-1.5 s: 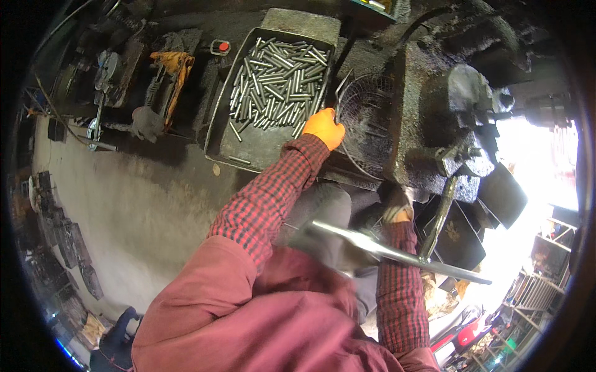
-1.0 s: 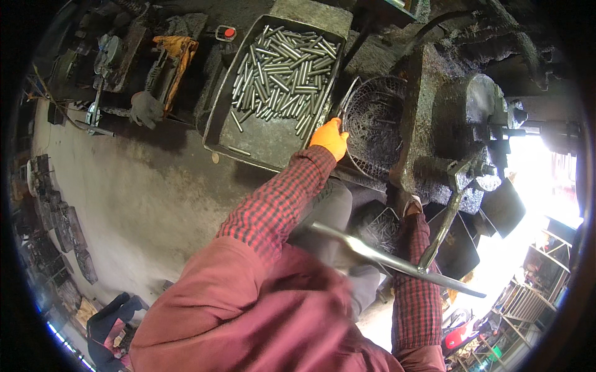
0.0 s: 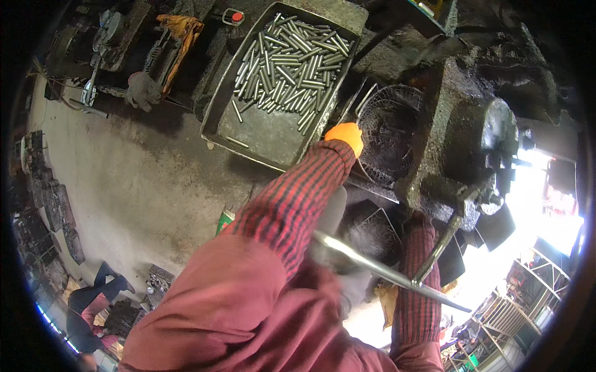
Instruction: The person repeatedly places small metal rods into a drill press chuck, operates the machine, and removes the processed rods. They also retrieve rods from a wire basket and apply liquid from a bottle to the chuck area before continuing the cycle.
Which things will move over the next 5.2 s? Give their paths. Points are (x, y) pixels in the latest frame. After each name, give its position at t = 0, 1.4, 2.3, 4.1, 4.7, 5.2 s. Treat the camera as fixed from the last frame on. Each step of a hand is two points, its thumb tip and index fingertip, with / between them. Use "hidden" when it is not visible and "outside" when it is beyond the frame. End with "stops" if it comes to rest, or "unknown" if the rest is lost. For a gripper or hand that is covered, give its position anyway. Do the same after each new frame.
long drill press feed lever: hidden hidden hidden hidden (511, 357) (512, 342)
small metal rod: hidden hidden hidden (321, 156) (323, 171) (326, 180)
left hand: (362, 133)/(351, 136) (329, 141)/(328, 130) (445, 139)/(446, 101) (318, 171)/(327, 155) (317, 184)/(330, 170) (321, 195)/(332, 178)
right hand: (403, 212)/(408, 208) (467, 321)/(466, 302) (468, 289)/(469, 275) outside outside outside

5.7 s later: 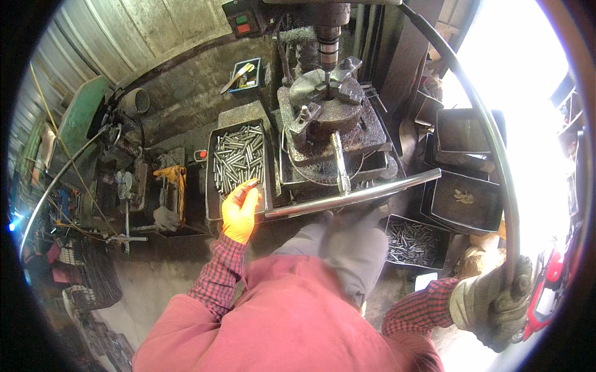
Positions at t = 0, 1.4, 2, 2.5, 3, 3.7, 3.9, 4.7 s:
long drill press feed lever: (486, 121) hidden hidden (517, 87) (530, 100) (549, 126) stops
small metal rod: (253, 184) (240, 193) (235, 194) (231, 195) (229, 199) (248, 193) (244, 188) hidden
left hand: (253, 191)/(256, 182) (248, 196)/(250, 188) (238, 197)/(239, 189) (234, 203)/(235, 194) (231, 207)/(233, 199) (250, 200)/(252, 191) (248, 194)/(250, 185) (154, 258)/(153, 253)

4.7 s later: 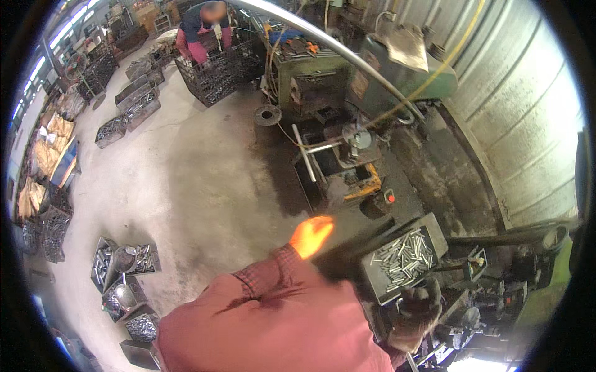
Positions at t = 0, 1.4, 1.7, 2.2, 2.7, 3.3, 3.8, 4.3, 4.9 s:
yellow air blow gun with hose: hidden (268, 29) (268, 29) (265, 30) (265, 40) (266, 246) (421, 324) (476, 324) (484, 338)
left hand: (328, 228)/(329, 220) (262, 69)/(260, 69) (268, 44)/(264, 45) (266, 34)/(265, 36) (262, 49)/(268, 48) (274, 246)/(286, 253) (365, 300)/(374, 302) (427, 322)/(432, 320) (424, 351)/(439, 351)
right hand: (438, 297)/(435, 279) (364, 143)/(361, 143) (337, 112)/(335, 115) (315, 126)/(318, 132) (304, 187)/(312, 212) (279, 230)/(303, 268) (412, 316)/(416, 318) (466, 323)/(457, 321) (462, 342)/(454, 335)

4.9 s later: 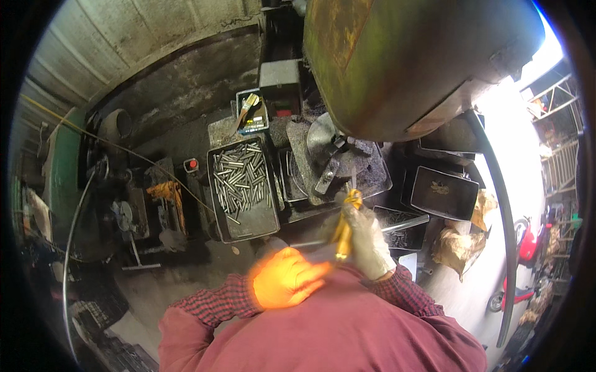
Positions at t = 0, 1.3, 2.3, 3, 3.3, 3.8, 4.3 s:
steel T-handle chuck wrench: (386, 229) (386, 229) (361, 236) (354, 228) (356, 229) (350, 224) (350, 224)
yellow air blow gun with hose: (351, 203) (304, 292) hidden hidden hidden hidden hidden
small metal rod: hidden hidden (342, 133) (344, 123) (340, 121) (311, 136) (298, 172)
left hand: (317, 282)/(330, 264) (299, 276)/(296, 267) (326, 149)/(318, 130) (346, 129)/(339, 125) (340, 126)/(337, 123) (300, 133)/(299, 131) (294, 181)/(297, 167)
right hand: (351, 205)/(340, 199) (308, 295)/(310, 264) (441, 216)/(421, 206) (359, 231)/(364, 209) (325, 262)/(323, 242) (376, 256)/(385, 241) (370, 253)/(377, 238)

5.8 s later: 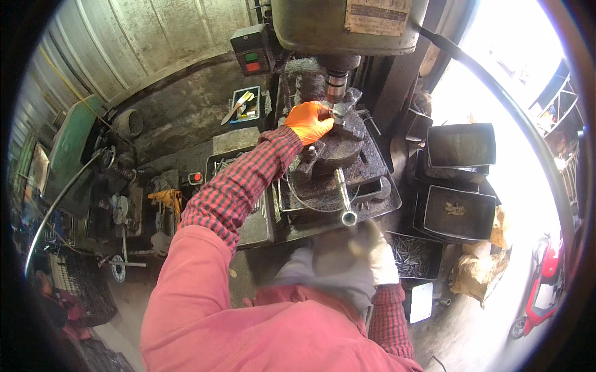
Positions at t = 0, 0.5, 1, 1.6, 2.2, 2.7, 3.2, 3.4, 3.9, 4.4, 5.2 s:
steel T-handle chuck wrench: (348, 219) (347, 231) stops
long drill press feed lever: (529, 126) (529, 126) (529, 126) (529, 126) (529, 126) (529, 126) (529, 126) (529, 126) (529, 126) (531, 155) (509, 158)
small wooden-handled brush: (237, 107) (237, 107) (237, 107) (237, 107) (239, 103) (236, 113) (312, 113) (271, 102) (239, 104) (238, 109) (238, 109)
left hand: (334, 121)/(330, 117) (332, 118)/(328, 114) (334, 117)/(327, 113) (310, 115)/(304, 107) (227, 112)/(225, 109) (221, 117)/(220, 116) (284, 127)/(290, 113) (250, 115)/(251, 105) (231, 113)/(228, 112) (232, 194)/(226, 187) (262, 234)/(266, 230)
right hand: (353, 246)/(370, 222) (314, 253)/(304, 238) (297, 247)/(291, 227) (396, 182)/(410, 203) (395, 183)/(409, 199) (395, 184)/(408, 199) (394, 188)/(409, 196) (394, 189)/(408, 196) (487, 213)/(490, 198) unknown

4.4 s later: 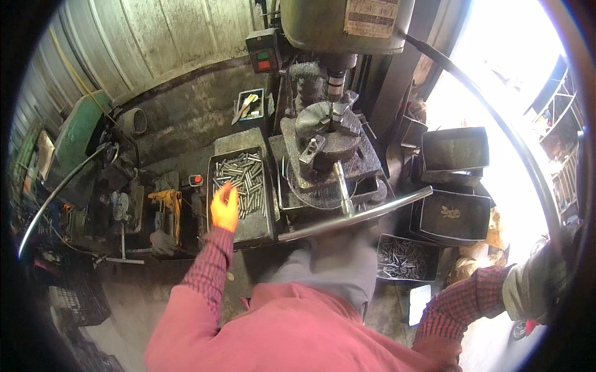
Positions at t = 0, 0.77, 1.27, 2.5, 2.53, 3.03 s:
long drill press feed lever: (510, 130) (494, 140) (482, 141) (470, 145) stops
left hand: (234, 190)/(228, 184) (263, 230)/(266, 226) stops

